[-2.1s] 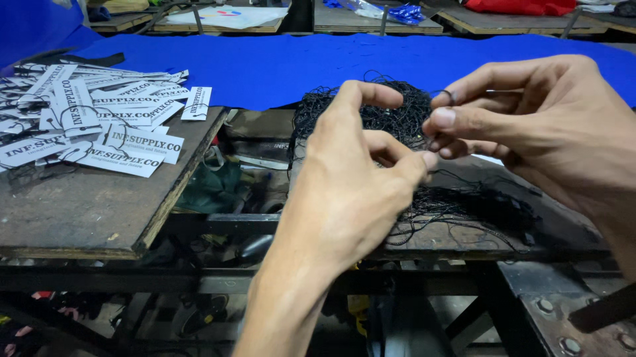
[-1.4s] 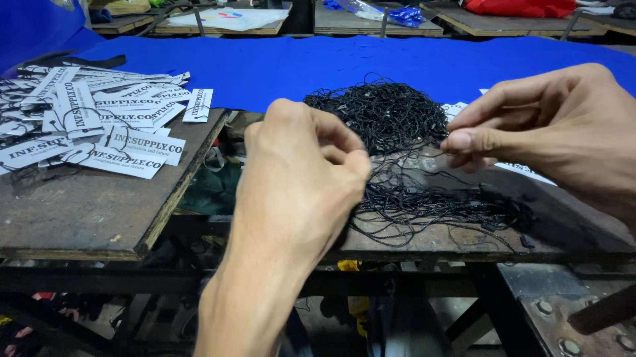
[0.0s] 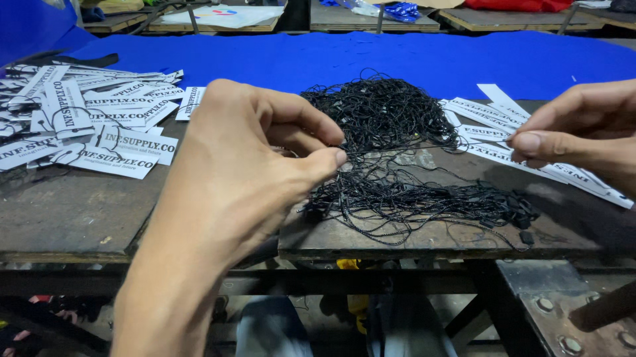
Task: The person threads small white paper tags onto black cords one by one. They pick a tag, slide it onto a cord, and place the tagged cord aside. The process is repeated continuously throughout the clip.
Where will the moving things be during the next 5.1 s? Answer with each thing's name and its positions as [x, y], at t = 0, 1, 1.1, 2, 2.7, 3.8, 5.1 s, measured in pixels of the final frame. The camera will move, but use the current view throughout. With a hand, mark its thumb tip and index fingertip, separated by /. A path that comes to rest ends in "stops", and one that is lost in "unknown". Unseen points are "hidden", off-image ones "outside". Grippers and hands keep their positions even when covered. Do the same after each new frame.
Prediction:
black cord with plastic fastener: hidden hidden hidden [376, 172] [421, 141] [434, 162] hidden
left hand: [337, 161]/[347, 151] [342, 169]/[336, 155] [346, 170]/[352, 148] [357, 162]/[363, 152] [414, 156]/[417, 144] [330, 166]/[355, 149] [353, 174]/[369, 163]
right hand: [515, 147]/[515, 138] [478, 157]/[474, 151] [443, 169]/[436, 160] [385, 186]/[395, 198] [430, 142]/[438, 127] [527, 169]/[520, 153] [438, 180]/[445, 193]

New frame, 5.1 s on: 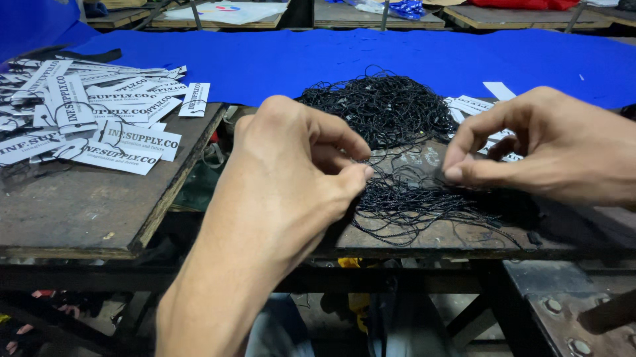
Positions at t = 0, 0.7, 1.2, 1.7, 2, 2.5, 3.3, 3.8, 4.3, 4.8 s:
black cord with plastic fastener: hidden [398, 173] [411, 165] [441, 148] [433, 150] [447, 143] [438, 141] [429, 176] hidden hidden
left hand: [359, 170]/[376, 159] [375, 162]/[391, 166] [383, 165]/[402, 164] [436, 154]/[427, 105] [392, 164]/[416, 149] [456, 155]/[440, 106] [349, 157]/[364, 154] [327, 188]/[347, 175] [363, 172]/[369, 157] [363, 188]/[375, 172]
right hand: [445, 178]/[451, 191] [410, 184]/[414, 193] [425, 168]/[421, 177] [443, 151]/[448, 147] [453, 161]/[453, 135] [451, 138]/[444, 128] [522, 139]/[520, 134] [521, 184]/[519, 176] [490, 166]/[477, 161] [428, 173]/[421, 172]

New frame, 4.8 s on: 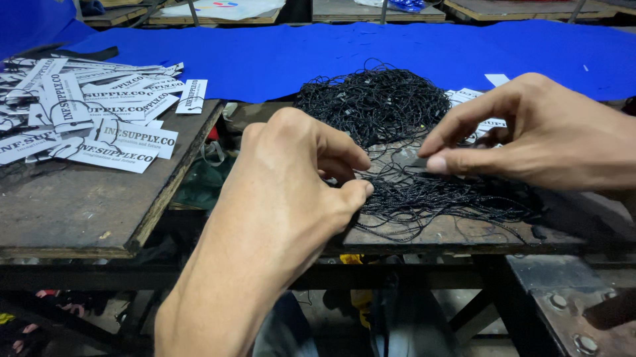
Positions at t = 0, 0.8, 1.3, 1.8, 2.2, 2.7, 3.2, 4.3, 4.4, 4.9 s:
black cord with plastic fastener: [397, 169] [418, 149] [460, 135] [449, 177] hidden hidden hidden hidden hidden hidden
left hand: [361, 184]/[373, 168] [391, 125]/[404, 121] [386, 155]/[411, 133] [366, 171]/[397, 168] [369, 171]/[395, 157] [381, 189]/[380, 165] [343, 146]/[349, 148] [385, 119]/[330, 49] [388, 119]/[332, 51] [365, 147]/[368, 125]
right hand: [427, 168]/[421, 167] [449, 142]/[440, 149] [526, 137]/[519, 125] [538, 183]/[519, 173] [441, 176]/[432, 181] [455, 201]/[446, 193] [440, 170]/[422, 166] [394, 131]/[387, 118] [391, 122]/[392, 118] [391, 145]/[391, 143]

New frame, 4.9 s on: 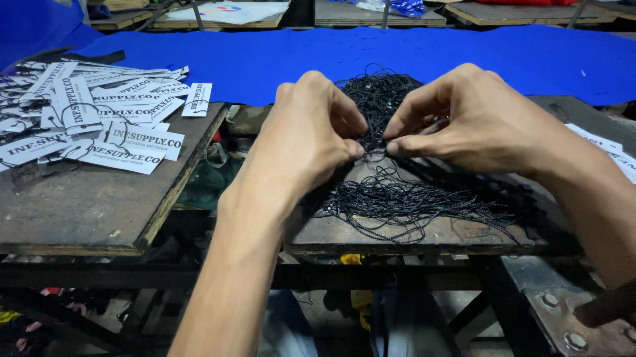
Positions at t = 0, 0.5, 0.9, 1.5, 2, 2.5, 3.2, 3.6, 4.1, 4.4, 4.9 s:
black cord with plastic fastener: hidden [375, 139] [383, 117] [386, 111] [394, 101] [397, 95] [391, 99] [395, 107] [422, 167] hidden hidden
left hand: [365, 152]/[368, 130] [344, 132]/[364, 127] [364, 108]/[364, 106] [319, 110]/[331, 106] [355, 97]/[376, 94] [390, 85]/[388, 83] [320, 106]/[332, 109] [317, 99]/[326, 96] [338, 187]/[337, 167] [344, 157]/[339, 168] [351, 149]/[348, 142]
right hand: [391, 150]/[390, 148] [396, 135]/[391, 137] [401, 127]/[406, 127] [441, 120]/[445, 115] [414, 112]/[417, 109] [402, 111]/[403, 108] [451, 110]/[457, 110] [469, 122]/[474, 125] [522, 176]/[511, 164] [512, 169]/[497, 162] [401, 146]/[394, 148]

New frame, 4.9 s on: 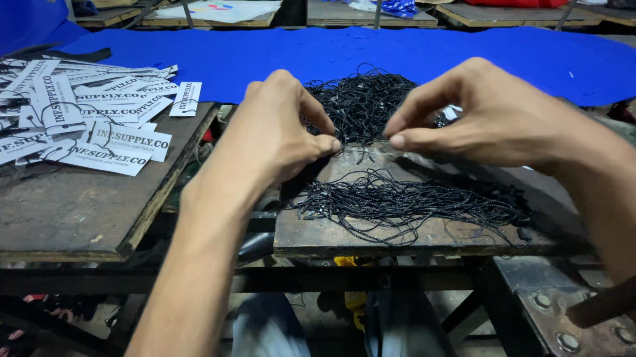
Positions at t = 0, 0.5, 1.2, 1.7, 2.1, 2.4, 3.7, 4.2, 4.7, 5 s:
black cord with plastic fastener: hidden [353, 136] [352, 121] [384, 106] [379, 108] [373, 102] [387, 104] [381, 101] [397, 126] [410, 167]
left hand: [342, 149]/[339, 141] [333, 121]/[348, 129] [350, 99]/[359, 106] [391, 93]/[376, 87] [376, 105]/[374, 105] [364, 88]/[362, 94] [384, 123]/[391, 104] [331, 125]/[331, 128] [322, 143]/[314, 156] [329, 173]/[311, 194]
right hand: [393, 146]/[385, 147] [360, 146]/[361, 151] [356, 145]/[358, 148] [381, 93]/[372, 108] [390, 89]/[385, 102] [380, 100]/[391, 110] [383, 93]/[386, 93] [426, 76]/[428, 82] [484, 115]/[484, 115] [510, 167]/[499, 150]

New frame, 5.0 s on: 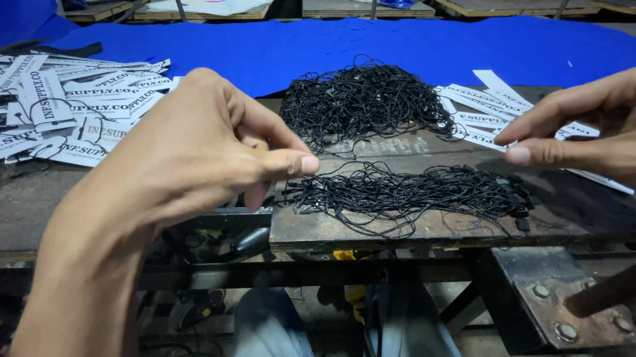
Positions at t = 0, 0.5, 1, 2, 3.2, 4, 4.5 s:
black cord with plastic fastener: hidden hidden [346, 144] [386, 124] [370, 131] [392, 149] [412, 173]
left hand: [325, 166]/[307, 187] [329, 145]/[316, 168] [342, 147]/[337, 147] [404, 116]/[365, 142] [283, 138]/[286, 151] [292, 157]/[288, 187] [307, 183]/[307, 207]
right hand: [509, 157]/[497, 140] [507, 144]/[500, 140] [405, 133]/[404, 143] [373, 124]/[376, 101] [457, 137]/[444, 124] [493, 137]/[487, 151] [528, 169]/[509, 165]

